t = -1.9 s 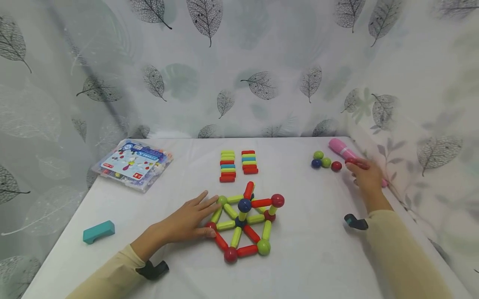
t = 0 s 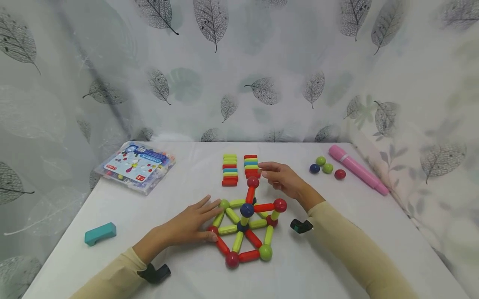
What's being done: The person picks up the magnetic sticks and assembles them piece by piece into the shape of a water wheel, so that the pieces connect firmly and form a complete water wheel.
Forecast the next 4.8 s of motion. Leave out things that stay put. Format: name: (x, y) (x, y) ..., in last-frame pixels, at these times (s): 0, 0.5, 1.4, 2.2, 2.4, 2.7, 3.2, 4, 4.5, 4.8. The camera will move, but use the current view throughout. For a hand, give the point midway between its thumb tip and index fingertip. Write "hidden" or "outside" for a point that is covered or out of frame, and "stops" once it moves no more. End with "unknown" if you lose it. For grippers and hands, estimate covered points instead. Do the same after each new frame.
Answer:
red magnetic stick: (252, 175) (253, 175) (270, 184) (265, 189) stops
right hand: (260, 171) (259, 175) (276, 182) (274, 188) (276, 192) (278, 199) (277, 198) (276, 213) stops

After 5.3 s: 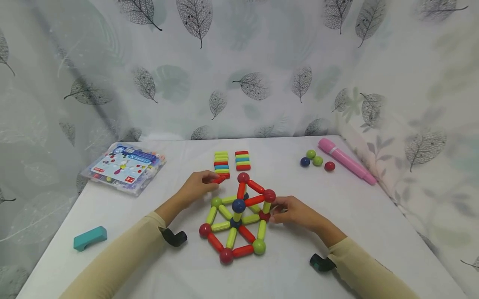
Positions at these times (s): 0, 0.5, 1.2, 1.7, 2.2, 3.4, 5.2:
red magnetic stick: (220, 179) (212, 192) stops
red magnetic stick: (225, 174) (225, 174) (225, 174) (225, 174) (222, 176) (224, 197) (225, 196)
left hand: (221, 184) (216, 196) (218, 197) (211, 192) (221, 178) (223, 195) (218, 226)

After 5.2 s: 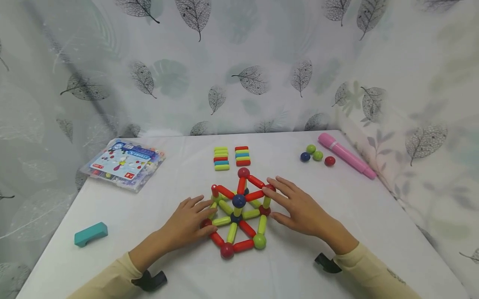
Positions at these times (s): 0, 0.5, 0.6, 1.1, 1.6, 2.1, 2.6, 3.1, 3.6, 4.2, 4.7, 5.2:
red magnetic ball: (243, 173) (243, 173) (243, 173) (243, 173) (243, 173) (243, 173) (251, 177) (256, 183) stops
red magnetic ball: (329, 161) (328, 162) (329, 162) (330, 161) (310, 147) (250, 155) (258, 163) (246, 166) (228, 172) (225, 175) stops
red magnetic stick: (256, 182) (256, 182) (256, 182) (256, 182) (256, 182) (256, 182) (261, 188) (261, 197) stops
red magnetic stick: (215, 190) (215, 190) (215, 190) (215, 190) (215, 190) (215, 190) (220, 186) (224, 182) (224, 182) hidden hidden hidden
left hand: (219, 221) (218, 222) (218, 222) (218, 222) (217, 222) (217, 221) (217, 212) (217, 207) (211, 207) unknown
right hand: (269, 205) (329, 153) (337, 154) (333, 160) (311, 147) (254, 154) (262, 161) (249, 165) (232, 171) (230, 174) (231, 173) (246, 170)

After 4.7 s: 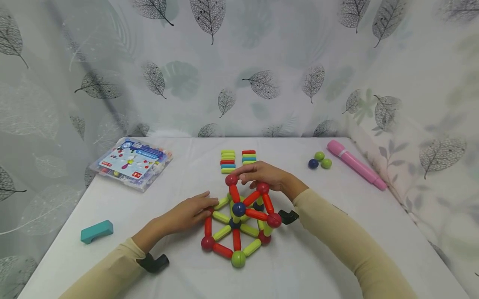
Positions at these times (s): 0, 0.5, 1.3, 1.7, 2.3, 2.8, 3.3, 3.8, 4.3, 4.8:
red magnetic ball: (231, 180) (231, 180) (238, 177) (241, 176) stops
red magnetic stick: (250, 168) (250, 168) (250, 168) (250, 168) (250, 168) (250, 168) (250, 168) (259, 176) (256, 180) (252, 183)
left hand: (217, 210) (215, 221) (212, 218) (213, 214) stops
right hand: (238, 177) (254, 175) (267, 187) (271, 192) (332, 157) (283, 160) (256, 170) (265, 179) (263, 183) (259, 188)

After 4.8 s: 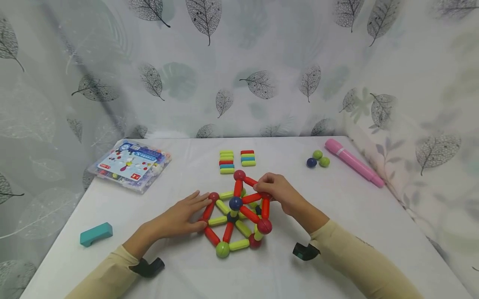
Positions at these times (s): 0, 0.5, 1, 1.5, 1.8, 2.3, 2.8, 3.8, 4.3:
yellow-green magnetic stick: (227, 171) (227, 171) (227, 171) (227, 171) (227, 171) (228, 171) (224, 172) (213, 188) (213, 188)
left hand: (211, 214) (212, 214) (224, 227) (220, 215) (222, 172) (227, 173) (223, 173) (215, 193) (215, 193)
right hand: (258, 187) (260, 187) (258, 170) (262, 183) (271, 193) stops

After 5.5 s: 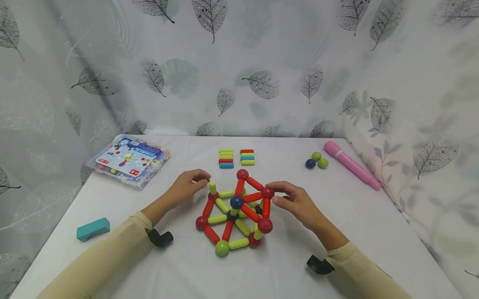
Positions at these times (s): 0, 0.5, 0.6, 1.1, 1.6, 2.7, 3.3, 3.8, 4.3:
light blue magnetic stick: (226, 165) (227, 165) (228, 166) (224, 168) (219, 173) (222, 185) (224, 192) stops
left hand: (211, 181) (225, 166) (226, 166) (221, 168) (215, 170) (222, 185) (225, 193) stops

